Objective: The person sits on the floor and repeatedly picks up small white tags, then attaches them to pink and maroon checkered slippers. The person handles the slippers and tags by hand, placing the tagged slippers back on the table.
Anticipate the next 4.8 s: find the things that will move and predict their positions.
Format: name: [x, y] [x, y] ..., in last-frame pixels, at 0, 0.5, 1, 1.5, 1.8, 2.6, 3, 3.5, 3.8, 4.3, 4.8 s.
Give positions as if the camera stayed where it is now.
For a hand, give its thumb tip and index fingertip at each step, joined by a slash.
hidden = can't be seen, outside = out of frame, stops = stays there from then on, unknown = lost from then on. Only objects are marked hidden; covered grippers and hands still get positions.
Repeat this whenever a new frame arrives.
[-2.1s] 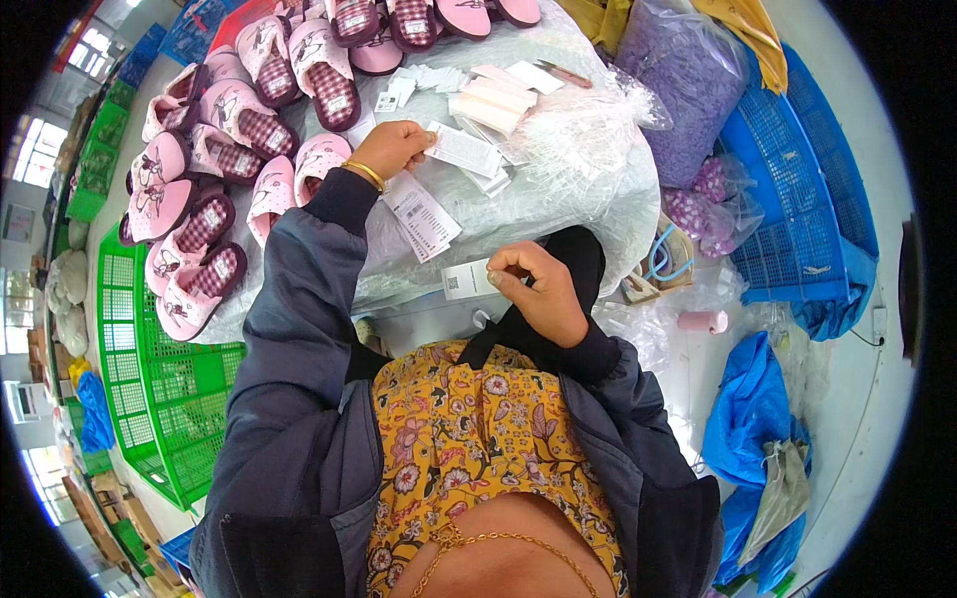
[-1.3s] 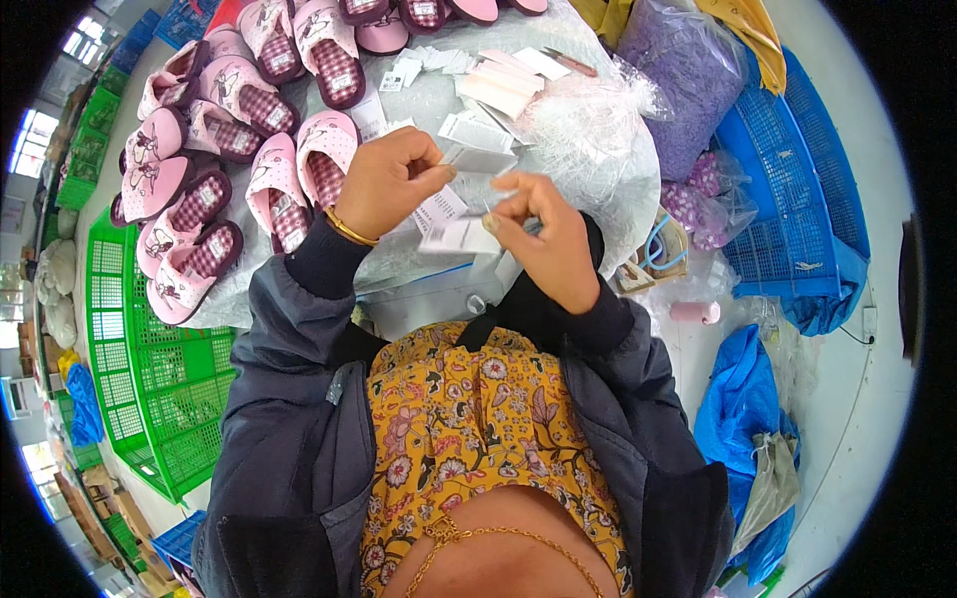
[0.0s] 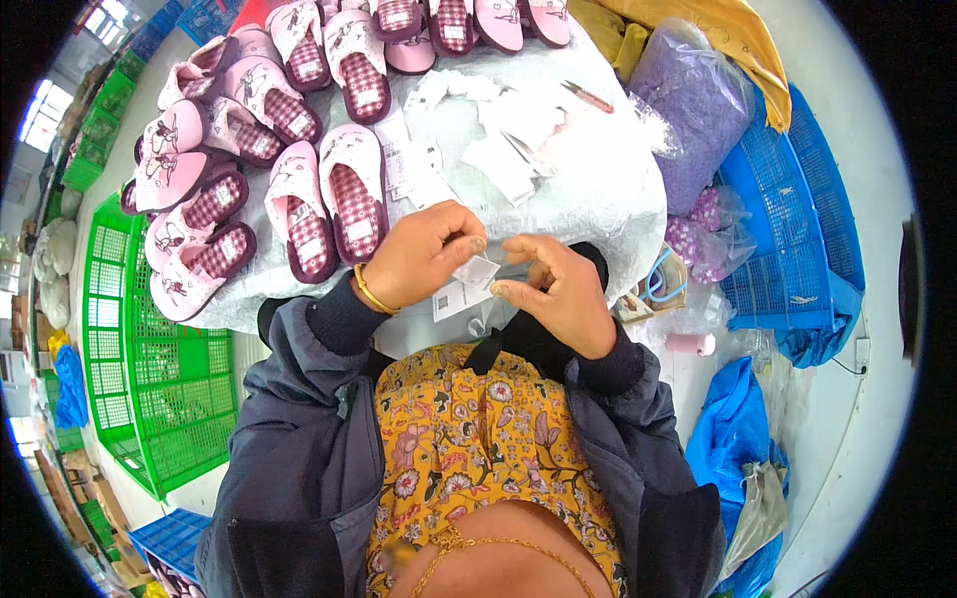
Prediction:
white folded barcode tag with pink card: [456, 299] [484, 275] [503, 300] [496, 289] [489, 257] [480, 279] [464, 296] [465, 332] [392, 305] [375, 298] [412, 284]
white care label: [476, 274] [488, 253] [503, 270] [494, 263] hidden hidden hidden hidden hidden hidden hidden
small white size tag: hidden hidden [413, 98] [492, 178] [504, 209] [497, 246] hidden hidden hidden hidden hidden
pink slipper with checkered insole: [301, 212] [301, 212] [301, 212] [301, 212] [301, 212] [301, 212] [301, 212] [301, 212] [274, 233] [289, 230] [297, 228]
pink slipper with checkered insole: [354, 194] [354, 194] [354, 194] [354, 194] [354, 194] [354, 194] [354, 194] [354, 194] [315, 209] [334, 193] [344, 191]
left hand: [476, 244]/[472, 241] [414, 106]/[404, 92] [405, 100]/[392, 94] [473, 184]/[462, 180] [482, 214]/[473, 209] [482, 239]/[488, 239] [472, 247]/[473, 247] [353, 219]/[368, 194] [315, 193]/[341, 179] [342, 194]/[353, 178] [351, 188]/[357, 185]
right hand: [501, 286]/[513, 255] [506, 277]/[505, 267] [522, 284]/[524, 274] [508, 239]/[522, 194] [497, 238]/[508, 197] [499, 257]/[507, 242] [502, 282]/[516, 246] [463, 315]/[464, 309] [432, 366]/[428, 352] [362, 196]/[363, 195] [380, 211]/[385, 190]

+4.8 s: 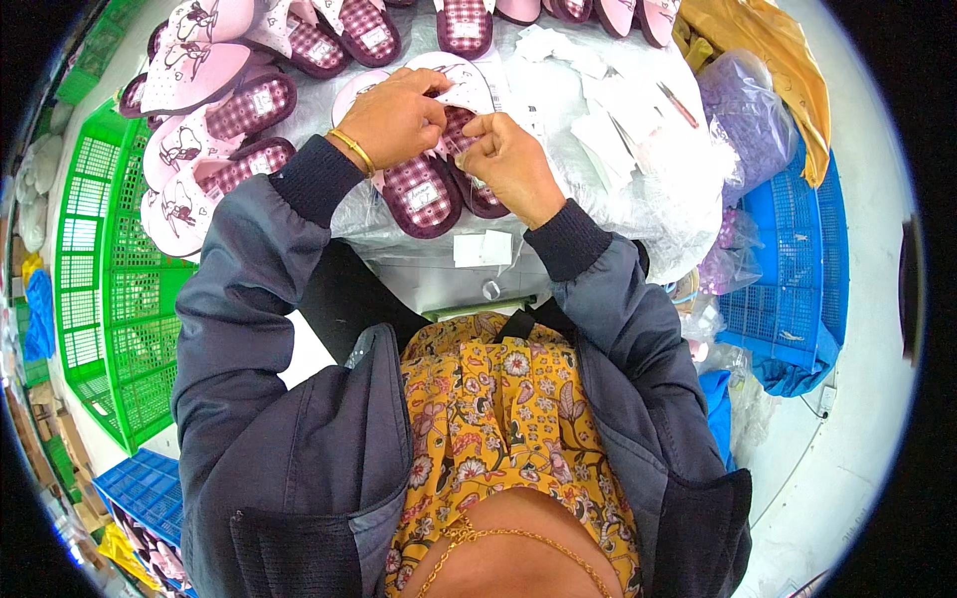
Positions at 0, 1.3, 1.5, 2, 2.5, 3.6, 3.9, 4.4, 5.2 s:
white folded barcode tag with pink card: [481, 248] [481, 247] [479, 246] [473, 245] [455, 251] [457, 254] [457, 255] [452, 253] [461, 247]
pink slipper with checkered insole: [462, 132] [463, 130] [463, 131] [464, 131] [451, 132] [444, 120] stops
left hand: [432, 126]/[437, 124] [434, 132]/[447, 125] [438, 130]/[444, 125] [434, 121]/[453, 106] [388, 128]/[396, 119] [400, 143]/[414, 124] [411, 134]/[417, 123] [399, 116]/[405, 108] [400, 128]/[397, 124]
right hand: [462, 160]/[469, 138] [451, 155]/[467, 139] [446, 151]/[464, 137] [448, 135]/[456, 125] [442, 138]/[440, 125] [434, 149]/[435, 129] [432, 146]/[434, 128] [445, 173]/[456, 152] [491, 238]/[481, 223]

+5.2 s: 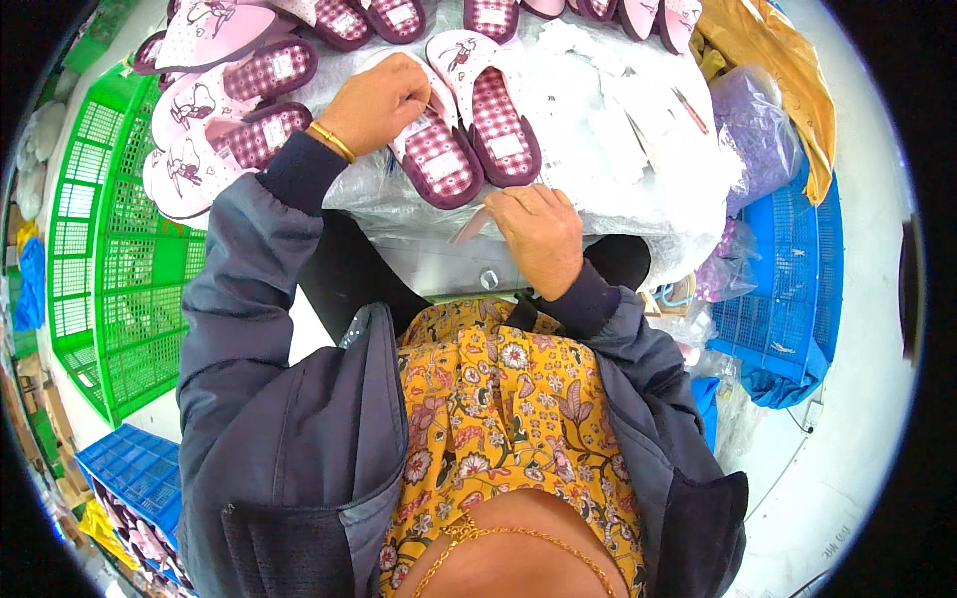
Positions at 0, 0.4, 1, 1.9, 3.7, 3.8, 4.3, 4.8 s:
white folded barcode tag with pink card: [473, 226] [504, 174] [482, 164] [479, 174] hidden hidden hidden hidden
pink slipper with checkered insole: [426, 138] [424, 136] [404, 113] [404, 113] hidden hidden hidden hidden
left hand: [420, 104]/[417, 99] [437, 98]/[439, 93] [467, 117]/[471, 111] [468, 129]/[465, 118] [357, 111]/[354, 106] [360, 110]/[357, 106] [316, 112]/[304, 101] [225, 116]/[224, 110]
right hand: [504, 219]/[495, 203] [503, 136]/[496, 121] [486, 124]/[498, 94] [483, 134]/[481, 108] unknown

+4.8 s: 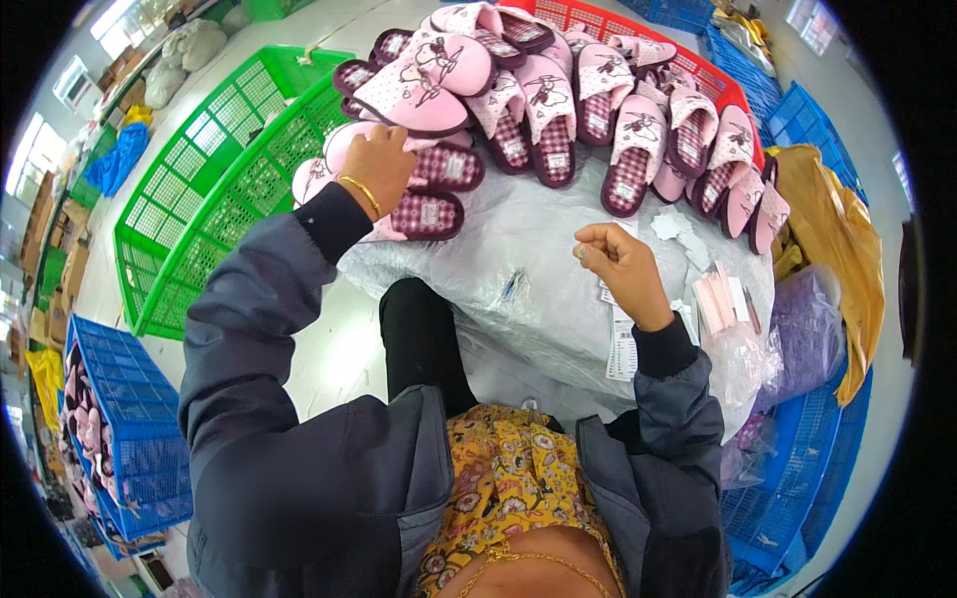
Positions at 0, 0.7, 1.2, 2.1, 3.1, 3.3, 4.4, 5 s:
pink slipper with checkered insole: [386, 212] [529, 262] [533, 248] stops
pink slipper with checkered insole: [407, 158] [585, 276] stops
pale pink card tag: hidden hidden hidden [727, 287] [724, 365] [712, 344] [711, 366] [698, 401]
left hand: [397, 174]/[397, 168] [567, 259]/[572, 251] [599, 331]/[620, 324] [604, 360]/[623, 350] [708, 357]/[711, 346] [723, 340]/[710, 341] [725, 359]/[721, 364] [701, 395]/[696, 398]
right hand: [580, 252]/[579, 241] [657, 357]/[658, 344] [692, 345]/[710, 332] [724, 301]/[735, 285] [731, 387]/[740, 382] [706, 421]/[714, 418] [633, 442]/[640, 438] [721, 421]/[735, 408]

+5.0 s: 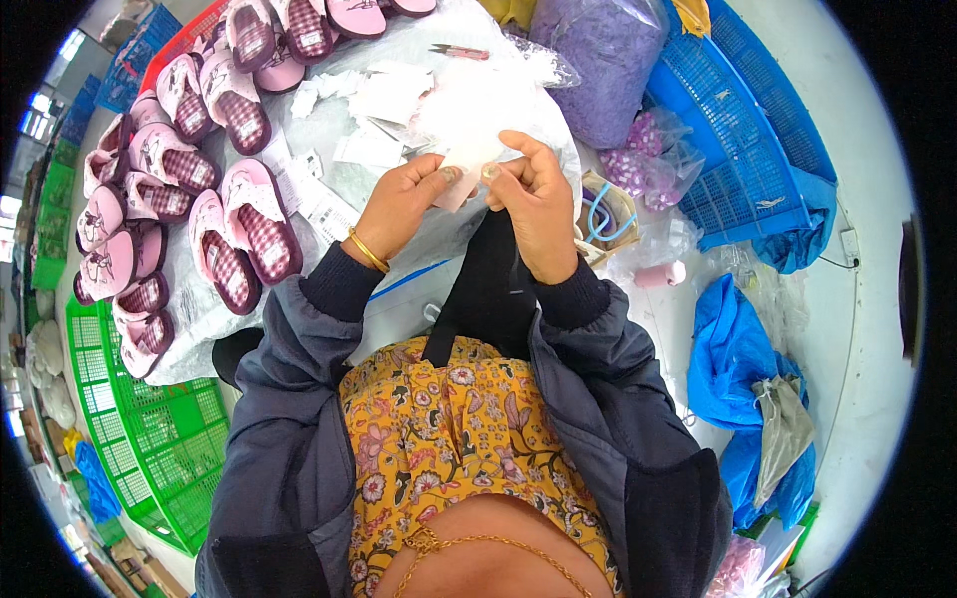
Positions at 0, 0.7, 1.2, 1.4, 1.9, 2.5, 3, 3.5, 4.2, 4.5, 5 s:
pale pink card tag: [461, 179] [455, 175] [453, 204] [453, 204] [444, 223] [427, 255] hidden hidden hidden hidden hidden
long white barcode tag: [329, 212] [329, 212] [329, 212] [329, 212] [329, 212] [329, 212] [329, 212] [330, 221] [327, 234] [324, 235] [340, 263]
left hand: [450, 174]/[460, 178] [430, 174]/[443, 187] [435, 223]/[431, 224] [435, 226]/[430, 227] [432, 221]/[443, 214] [419, 250]/[418, 247] [361, 261]/[347, 233] [346, 254]/[348, 235] [346, 266]/[342, 258] [345, 264]/[327, 271] [365, 309]/[361, 305]
right hand: [490, 171]/[503, 140] [478, 188]/[496, 157] [464, 193]/[470, 162] [461, 195]/[466, 171] [459, 211]/[462, 203] [450, 248]/[452, 230] [428, 259]/[424, 243] [414, 258]/[412, 245] [403, 246]/[402, 236] [396, 246]/[397, 237] [371, 247]/[372, 244]

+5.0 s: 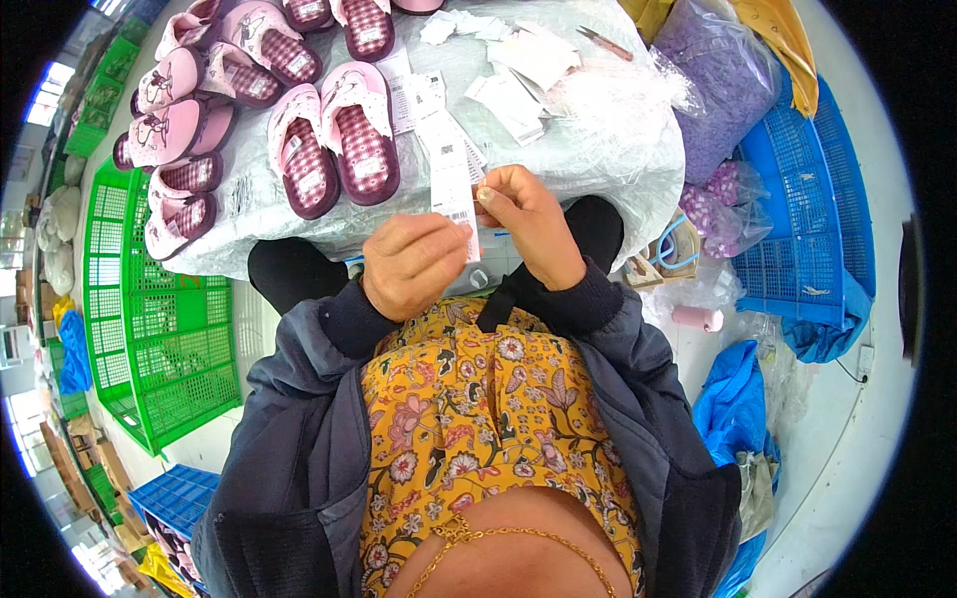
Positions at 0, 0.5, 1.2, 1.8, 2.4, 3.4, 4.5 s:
long white barcode tag: [453, 197] [461, 206] [465, 221] [473, 232] [470, 238] [473, 223] [492, 254]
left hand: [458, 253]/[462, 248] [457, 225]/[443, 201] [471, 225]/[466, 217] [446, 189]/[465, 193] [473, 209]/[479, 210] [467, 207]/[467, 209] [476, 216]/[474, 215]
right hand: [481, 194]/[480, 190] [479, 198]/[483, 192] [487, 217]/[493, 205] [510, 201]/[516, 193] [503, 202]/[509, 196] [504, 220]/[507, 200] [501, 233]/[506, 219]

